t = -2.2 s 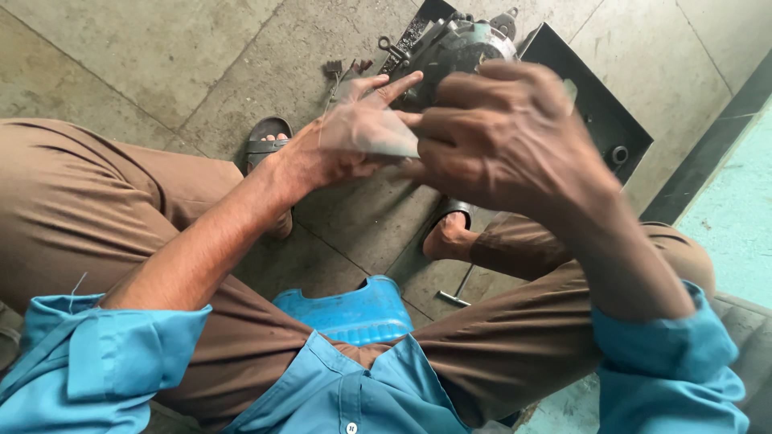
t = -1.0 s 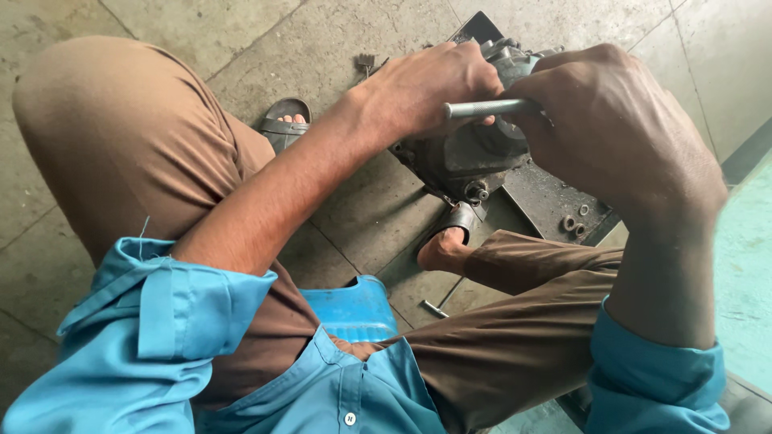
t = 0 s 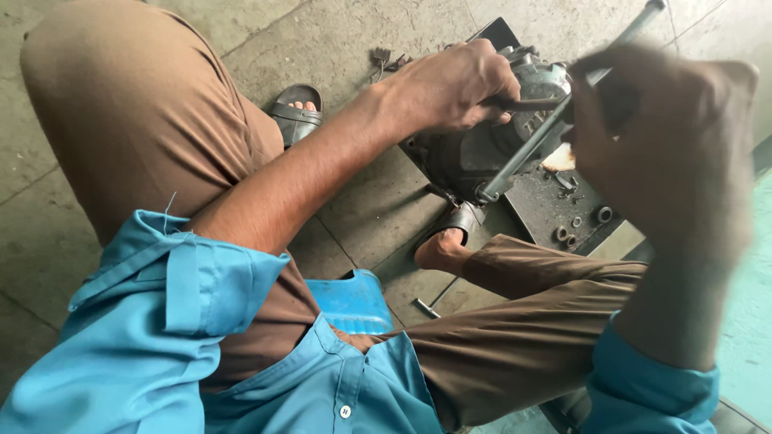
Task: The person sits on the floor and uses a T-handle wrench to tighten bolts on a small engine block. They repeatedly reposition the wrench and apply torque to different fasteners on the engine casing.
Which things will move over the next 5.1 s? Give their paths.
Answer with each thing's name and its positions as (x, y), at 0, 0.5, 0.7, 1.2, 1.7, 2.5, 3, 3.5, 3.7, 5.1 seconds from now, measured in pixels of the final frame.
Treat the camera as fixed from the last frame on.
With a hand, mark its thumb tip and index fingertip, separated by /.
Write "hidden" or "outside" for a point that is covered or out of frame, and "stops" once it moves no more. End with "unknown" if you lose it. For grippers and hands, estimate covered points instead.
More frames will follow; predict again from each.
large steel T-handle wrench: (557, 106) (541, 88) (551, 121) (542, 129) (538, 123) (540, 110) (549, 136) (562, 135) (550, 151) (544, 135)
left hand: (504, 118)/(514, 106) (492, 102)/(517, 99) (487, 120)/(518, 103) (482, 122)/(511, 116) (474, 110)/(497, 108) (504, 117)/(521, 109) (500, 126)/(525, 119) (523, 125)/(532, 118) (514, 126)/(534, 123) (497, 122)/(504, 122)
right hand: (572, 83)/(578, 67) (535, 91)/(584, 114) (558, 92)/(597, 121) (550, 90)/(589, 126) (549, 132)/(582, 116) (546, 127)/(594, 129) (540, 140)/(586, 132) (566, 158)/(611, 143) (562, 129)/(606, 134) (573, 155)/(608, 140)

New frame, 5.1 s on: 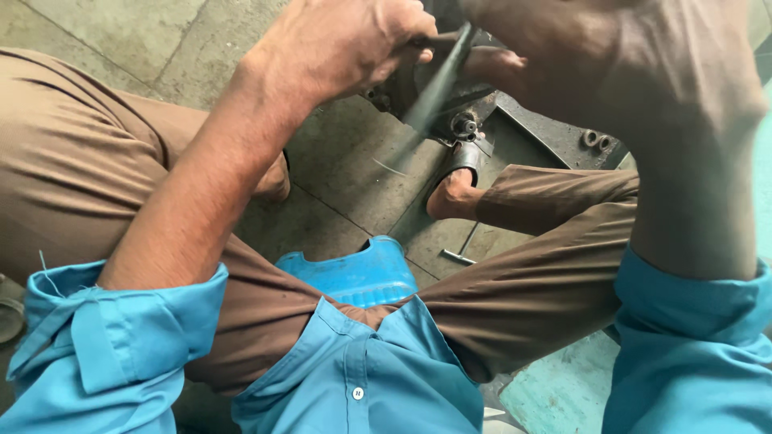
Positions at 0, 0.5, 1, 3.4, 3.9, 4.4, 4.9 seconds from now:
large steel T-handle wrench: (458, 43) (463, 25) (458, 31) (480, 32) (499, 37) (473, 28) (421, 14)
left hand: (411, 47)/(418, 45) (422, 47)/(421, 30) (398, 36)/(425, 25) unknown
right hand: (489, 56)/(523, 22) (463, 41)/(507, 26) (488, 60)/(507, 12) (495, 41)/(511, 33) (519, 42)/(573, 33) (494, 8)/outside outside/(487, 15)

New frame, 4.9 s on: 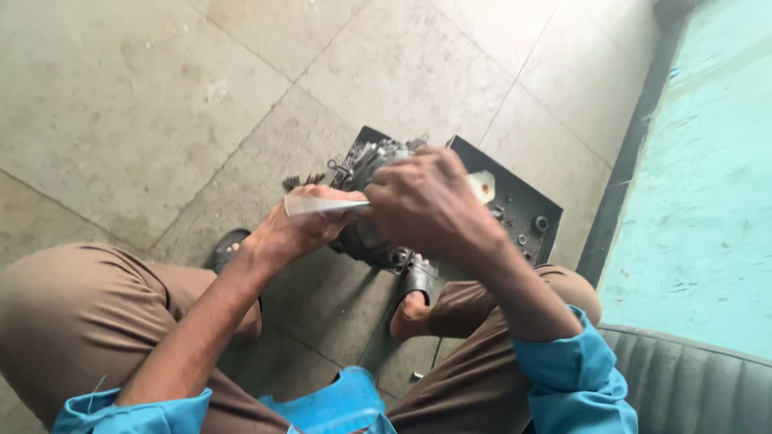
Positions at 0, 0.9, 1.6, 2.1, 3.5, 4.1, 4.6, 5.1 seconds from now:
large steel T-handle wrench: (356, 206) (372, 198) (402, 207) (423, 205) (409, 217) (390, 210) (391, 188) (401, 186)
left hand: (352, 210)/(356, 211) (352, 228)/(365, 214) (372, 209)/(379, 203) (380, 209)/(386, 206) (389, 198)/(392, 194) (385, 205)/(384, 196) (388, 190)/(377, 178) (379, 199)/(375, 187)
right hand: (370, 200)/(392, 209) (391, 214)/(379, 202) (410, 206)/(375, 204) (416, 188)/(442, 190) (396, 235)/(380, 220) (406, 226)/(393, 219) (360, 208)/(380, 203) (391, 209)/(412, 187)

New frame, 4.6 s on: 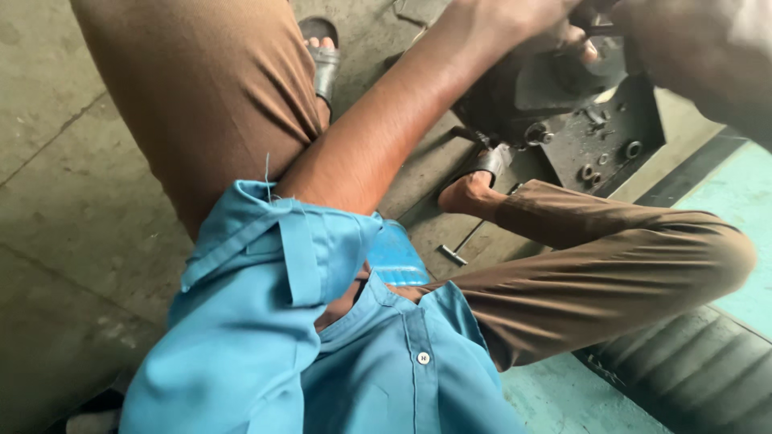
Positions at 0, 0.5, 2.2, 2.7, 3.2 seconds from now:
large steel T-handle wrench: (606, 30) (631, 32) (615, 2) (607, 75) (616, 89)
right hand: (577, 39)/(595, 46) (611, 60)/(648, 40) (581, 19)/outside (633, 84)/(595, 56) (632, 73)/(592, 45)

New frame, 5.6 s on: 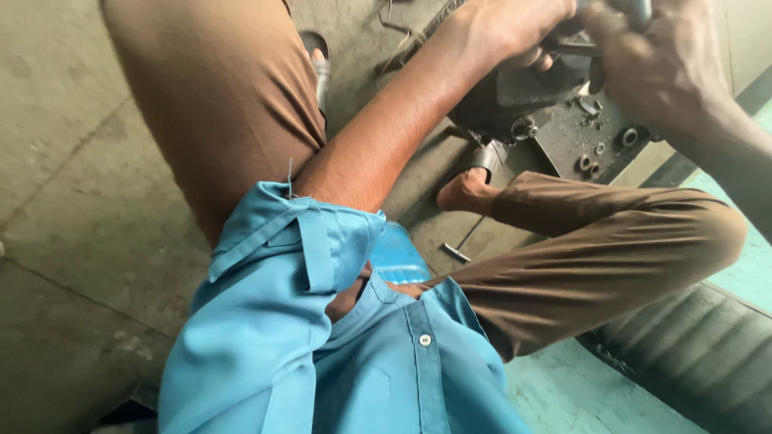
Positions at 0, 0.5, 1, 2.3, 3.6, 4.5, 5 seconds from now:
large steel T-handle wrench: (591, 46) (641, 24) (623, 53) (653, 20) (620, 10) outside (600, 8)
right hand: (592, 21)/(593, 30) (647, 32)/(646, 22) (630, 52)/(626, 44) (676, 7)/outside outside (698, 2)/outside (688, 55)/(691, 94)

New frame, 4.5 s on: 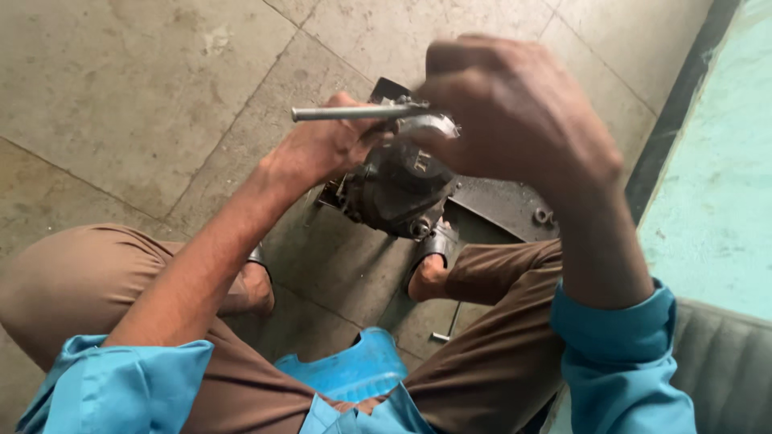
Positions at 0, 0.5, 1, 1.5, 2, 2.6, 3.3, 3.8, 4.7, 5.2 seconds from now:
large steel T-handle wrench: (392, 111) (400, 112) (401, 113) (393, 113) (404, 118) (412, 116) (450, 89) (427, 96) (393, 130) (394, 128)
left hand: (388, 137)/(389, 127) (395, 129)/(389, 133) (390, 124)/(386, 128) (387, 130)/(381, 131) (383, 131)/(383, 130) (376, 135)/(381, 130) (394, 117)/(399, 106) (377, 118)/(381, 115) (379, 133)/(385, 140) (384, 132)/(391, 136)
right hand: (399, 118)/(425, 104) (487, 116)/(510, 140) (458, 194)/(454, 187) (454, 208)/(458, 201) (434, 228)/(432, 224) (498, 145)/(515, 142) (432, 103)/(465, 108) (422, 121)/(448, 95) (385, 123)/(434, 123) (390, 121)/(435, 115)

